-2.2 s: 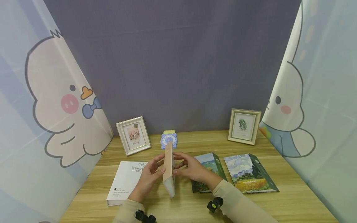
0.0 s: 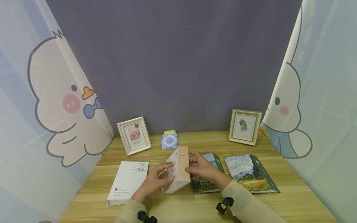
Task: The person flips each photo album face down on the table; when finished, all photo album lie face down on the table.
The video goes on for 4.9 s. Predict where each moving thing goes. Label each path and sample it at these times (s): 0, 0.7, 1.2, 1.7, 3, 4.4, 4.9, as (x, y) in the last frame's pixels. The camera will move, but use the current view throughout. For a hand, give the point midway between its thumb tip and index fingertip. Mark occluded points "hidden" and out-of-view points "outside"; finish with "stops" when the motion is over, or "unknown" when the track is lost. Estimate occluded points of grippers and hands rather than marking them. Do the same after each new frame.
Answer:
left hand: (172, 175) (171, 176) (170, 177) (170, 179) (168, 181) (122, 169) (117, 171)
right hand: (186, 162) (186, 165) (185, 167) (184, 171) (184, 177) (174, 173) (165, 177)

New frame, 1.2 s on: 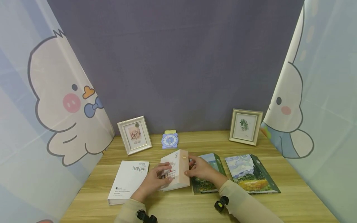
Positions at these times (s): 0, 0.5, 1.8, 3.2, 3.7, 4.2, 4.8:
white photo album: (129, 182) (129, 182) (129, 182) (128, 182) (129, 182) (136, 182) (138, 182)
left hand: (171, 176) (170, 178) (168, 181) (122, 168) (117, 171) (123, 174) (127, 174)
right hand: (185, 167) (185, 171) (184, 177) (174, 173) (165, 176) (158, 181) (148, 189)

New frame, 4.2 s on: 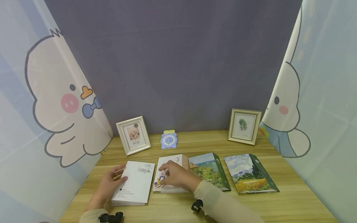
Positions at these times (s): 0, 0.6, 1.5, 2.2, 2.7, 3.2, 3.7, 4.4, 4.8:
white photo album: (135, 183) (138, 182) (137, 181) (136, 179) (136, 179) (137, 178) (138, 177) stops
left hand: (122, 175) (126, 175) (125, 175) (123, 170) (124, 170) (126, 169) (125, 167) (125, 167) (127, 170)
right hand: (158, 181) (148, 190) (146, 192) (145, 192) (142, 191) (140, 188) (139, 182) (140, 175) (141, 174)

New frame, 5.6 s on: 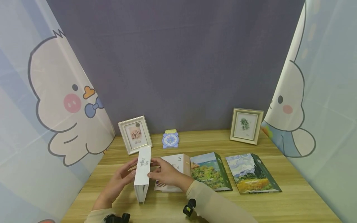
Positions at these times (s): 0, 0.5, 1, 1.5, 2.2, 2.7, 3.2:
left hand: (133, 169) (135, 172) (138, 175) (139, 176) (139, 178) stops
right hand: (146, 170) (148, 168) (149, 170) (151, 172) (150, 175) stops

